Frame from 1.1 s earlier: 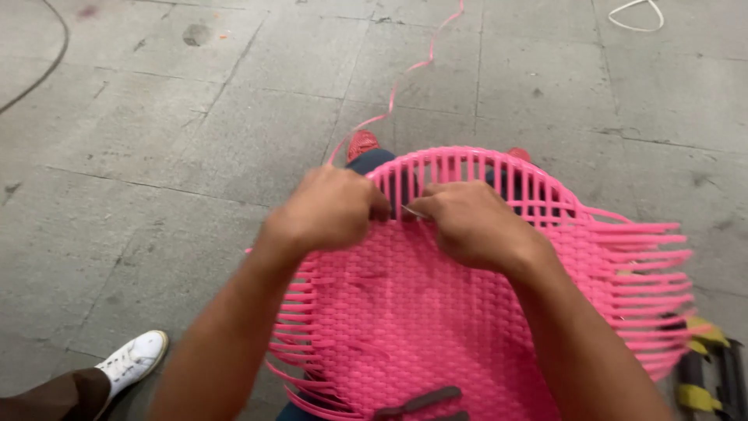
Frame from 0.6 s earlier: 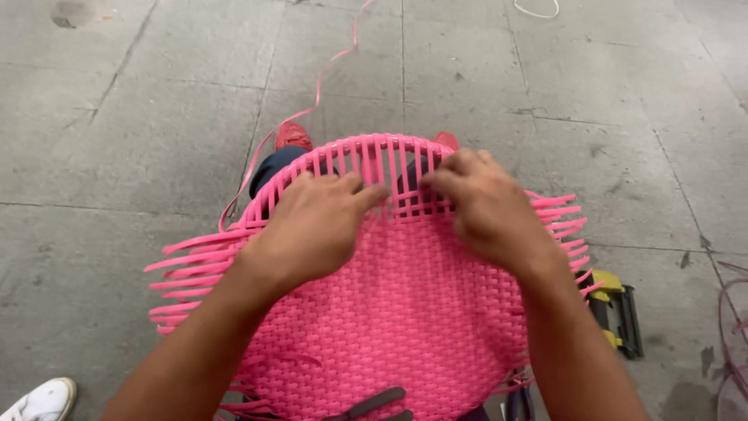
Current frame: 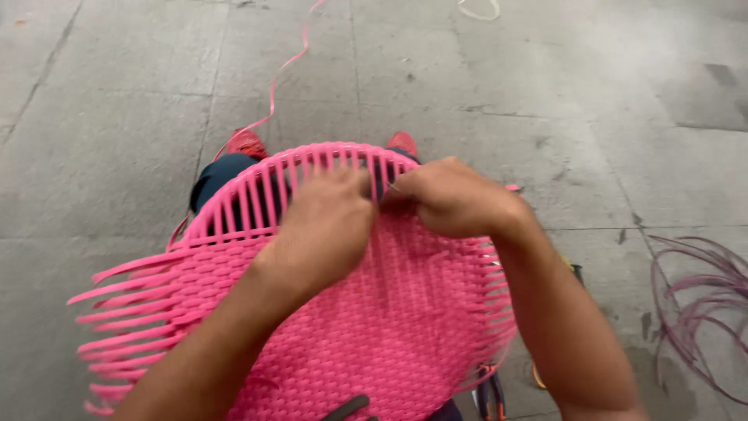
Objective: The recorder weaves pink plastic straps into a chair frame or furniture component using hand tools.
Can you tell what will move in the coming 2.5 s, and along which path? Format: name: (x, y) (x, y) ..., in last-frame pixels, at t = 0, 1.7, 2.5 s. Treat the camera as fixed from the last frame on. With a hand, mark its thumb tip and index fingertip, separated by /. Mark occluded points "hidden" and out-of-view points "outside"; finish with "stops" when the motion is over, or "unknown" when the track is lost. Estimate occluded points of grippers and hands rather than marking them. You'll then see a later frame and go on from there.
long pink plastic strap: (271, 108) (151, 110) (237, 122)
dark metal scissors: (347, 412) hidden (238, 226)
left hand: (356, 222)/(360, 220) (113, 129)/(128, 147) (121, 160)/(140, 181)

